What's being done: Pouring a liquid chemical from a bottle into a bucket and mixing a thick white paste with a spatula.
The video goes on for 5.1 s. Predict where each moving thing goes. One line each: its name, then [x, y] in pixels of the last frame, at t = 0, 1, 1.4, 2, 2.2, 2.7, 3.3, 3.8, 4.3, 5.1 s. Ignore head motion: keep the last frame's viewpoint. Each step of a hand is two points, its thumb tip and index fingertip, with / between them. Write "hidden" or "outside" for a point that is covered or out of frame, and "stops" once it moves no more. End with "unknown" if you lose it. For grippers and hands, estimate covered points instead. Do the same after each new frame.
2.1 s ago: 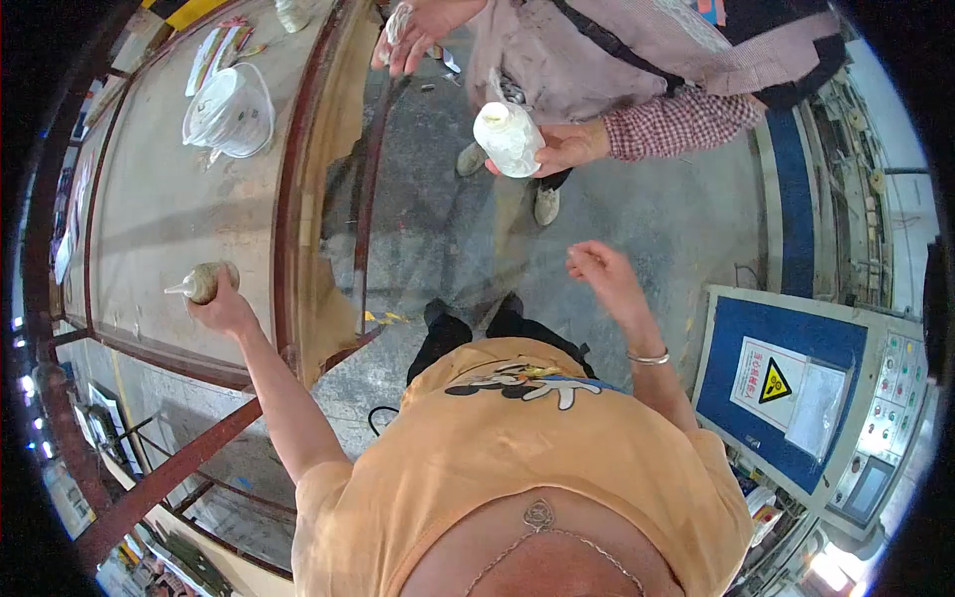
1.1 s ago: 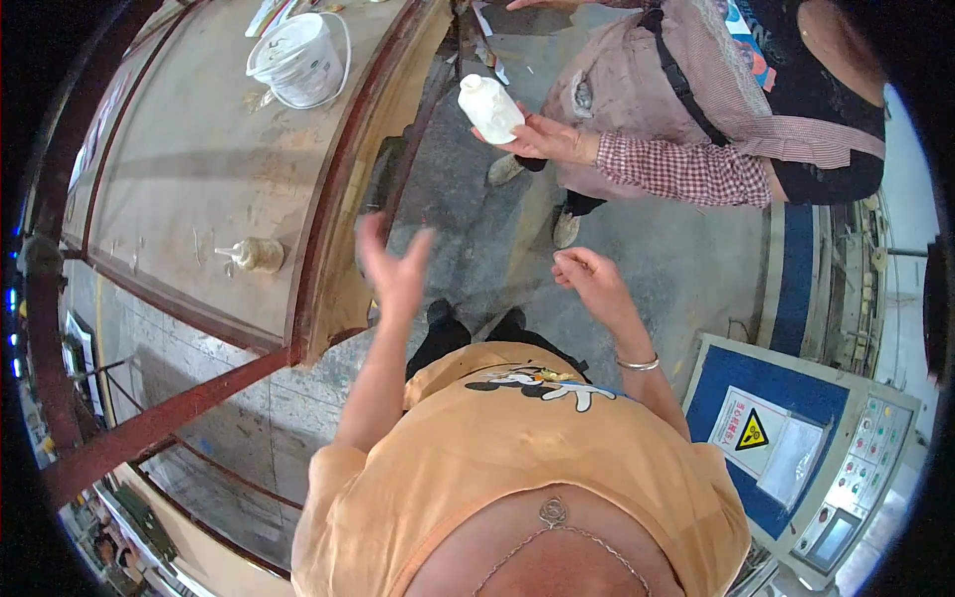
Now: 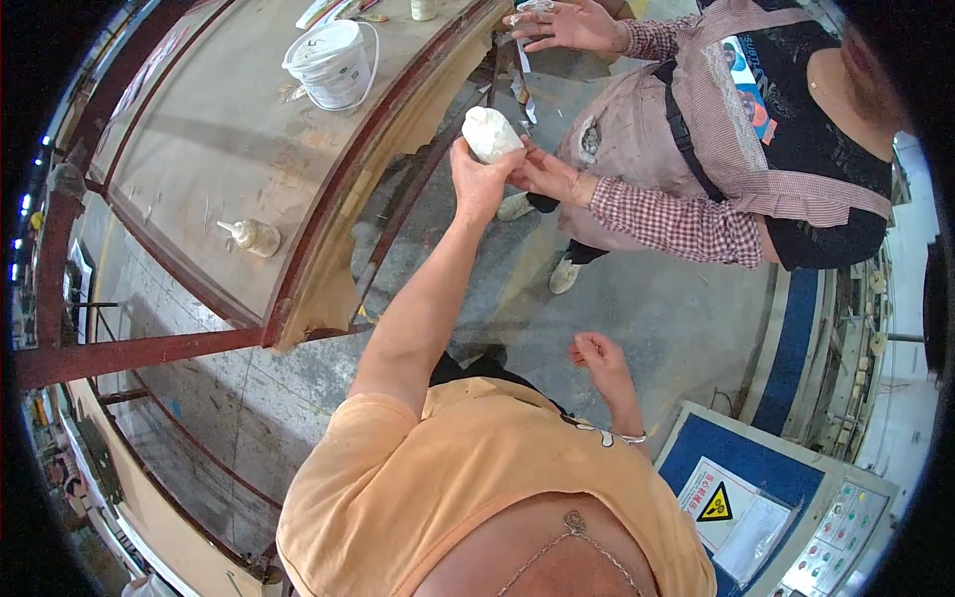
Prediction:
white open-neck plastic bottle: [491, 137] [514, 205] [464, 182] [330, 131] [292, 136] [324, 75] [346, 76] [357, 65] [338, 124] [340, 120]
round white bucket lid: [322, 45] [322, 45] [322, 45] [322, 45] [322, 45] [314, 72] [307, 61] [294, 54] [366, 24] [376, 56]
left hand: [519, 151]/[481, 136] [527, 215]/[497, 165] [488, 209]/[455, 156] [362, 166]/[338, 151] [326, 162]/[303, 157] [356, 104]/[324, 104] [377, 98]/[324, 104] [386, 94]/[354, 85] [372, 143]/[324, 155] [369, 141]/[327, 154]
right hand: [577, 339]/[572, 342] [564, 340]/[559, 341] [534, 302]/[528, 306] [412, 92]/[417, 101] [339, 39]/[353, 33] [332, 48]/[340, 47] [336, 73]/[329, 67] [320, 46]/[318, 44] [397, 12]/[394, 13] [364, 31]/[368, 55]

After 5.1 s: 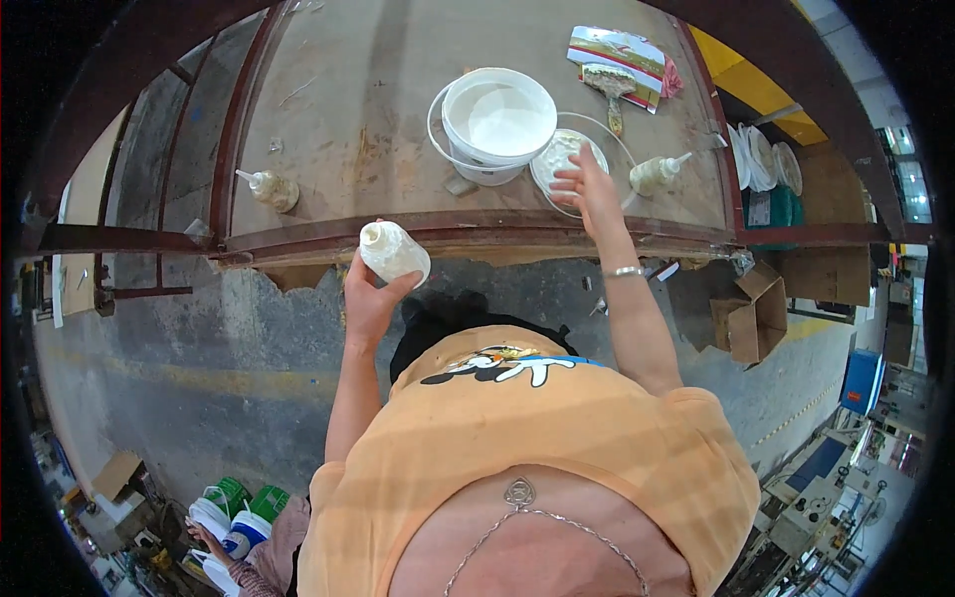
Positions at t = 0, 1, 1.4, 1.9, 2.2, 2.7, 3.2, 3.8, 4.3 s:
white open-neck plastic bottle: [394, 254] [390, 264] [332, 313] [271, 438] [260, 483] [232, 529] [220, 556] [227, 570] [232, 574]
small white bucket with handle: [497, 124] [495, 122] [487, 111] [296, 277] [219, 362] [177, 469] [168, 521] [188, 559] [204, 572]
left hand: [418, 275]/[385, 228] [417, 283]/[383, 258] [367, 324]/[329, 309] [294, 440]/[266, 438] [275, 479]/[258, 488] [232, 520]/[234, 535] [215, 545]/[224, 561] [224, 562]/[232, 575] [227, 566]/[236, 579]
right hand: [591, 144]/[568, 160] [551, 100]/[542, 121] [554, 77]/[553, 101] [316, 205]/[341, 213] [202, 318]/[222, 318] [154, 456]/[164, 451] [150, 521]/[156, 514] [173, 563]/[176, 557] [190, 578]/[192, 574]

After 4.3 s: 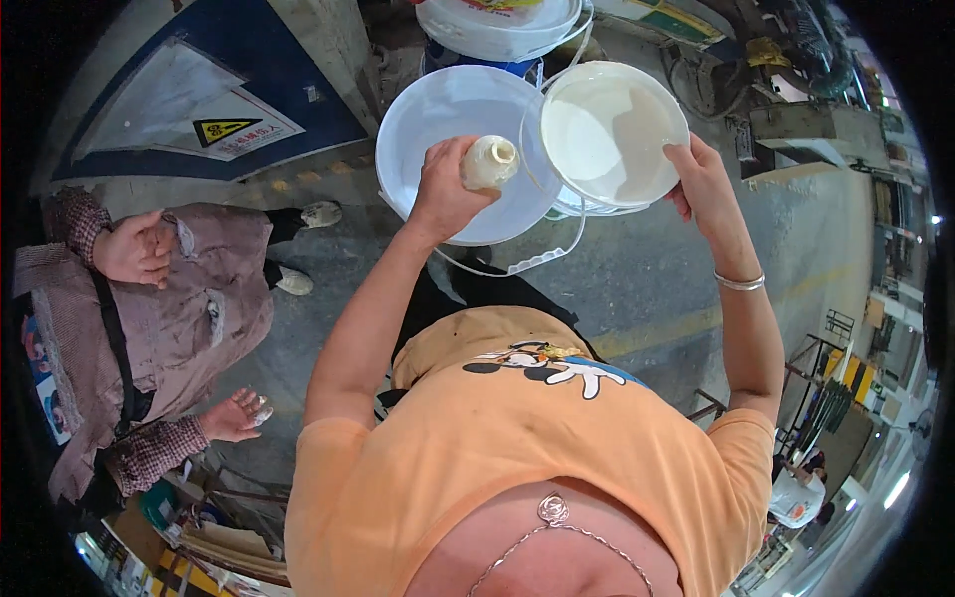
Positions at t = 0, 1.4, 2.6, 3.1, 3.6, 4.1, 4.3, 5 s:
white open-neck plastic bottle: [488, 163] [471, 128] [451, 155] [493, 155] [508, 154] [517, 150] [520, 149] [526, 149]
small white bucket with handle: [612, 136] [581, 106] [581, 124] [611, 107] [625, 96] [632, 93] stops
left hand: [492, 195]/[480, 144] [486, 182]/[492, 102] [449, 190]/[441, 135] [490, 195]/[484, 135] [505, 196]/[498, 134] [514, 190]/[510, 129] [516, 191]/[512, 128] [521, 189]/[518, 127]
right hand: [669, 144]/[654, 149] [639, 115]/[622, 115] [640, 133]/[620, 129] [675, 110]/[657, 111] [694, 98]/[682, 107] [703, 92]/[685, 96] [704, 90]/[685, 92] [711, 92]/[692, 96]

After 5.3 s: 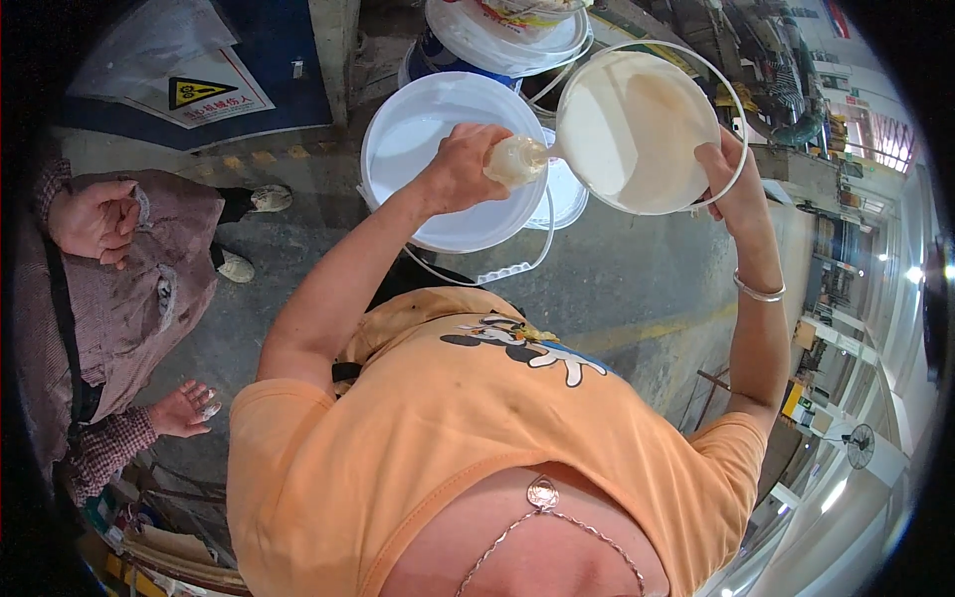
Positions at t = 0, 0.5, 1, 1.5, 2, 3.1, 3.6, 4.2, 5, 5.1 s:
small white bucket with handle: [637, 133] [638, 137] [643, 141] [648, 147] [650, 149] [656, 149] [660, 150] [659, 153] stops
right hand: [703, 143]/[684, 144] [704, 145]/[685, 145] [709, 151]/[689, 148] [714, 157]/[693, 153] [718, 159]/[696, 152] [721, 158]/[700, 152] [725, 159]/[704, 152] [724, 162]/[704, 157] stops

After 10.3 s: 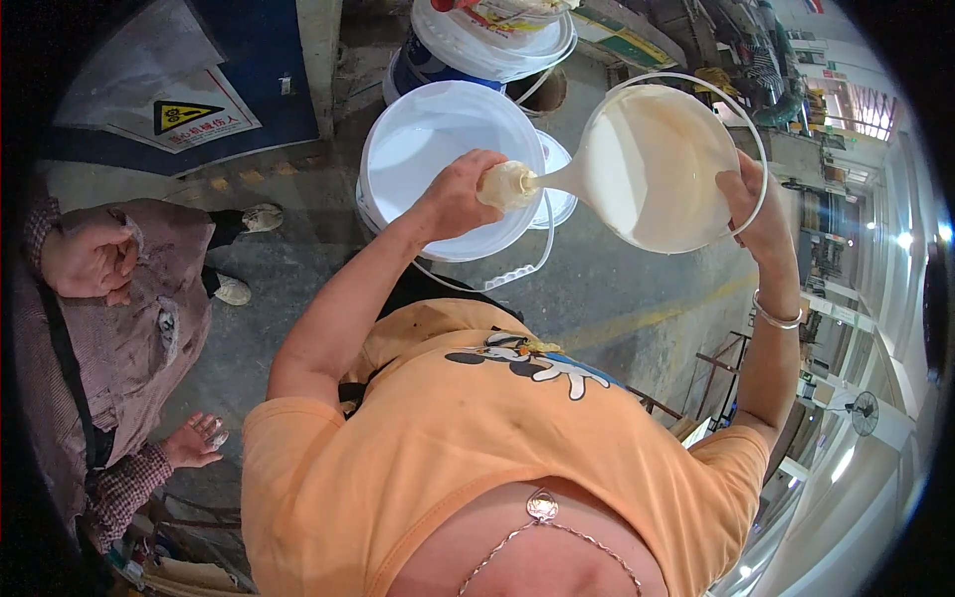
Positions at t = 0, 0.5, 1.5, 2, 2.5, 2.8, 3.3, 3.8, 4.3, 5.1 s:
small white bucket with handle: [658, 169] [656, 170] [661, 171] [664, 167] [669, 168] [668, 170] [661, 171] [636, 176] [622, 176] [628, 182]
right hand: [722, 169]/[700, 152] [723, 172]/[699, 170] [724, 173]/[704, 159] [729, 169]/[707, 159] [728, 169]/[710, 156] [728, 170]/[711, 159] [721, 174]/[702, 165] [697, 188]/[676, 176] [679, 189]/[662, 180] [685, 188]/[665, 175]

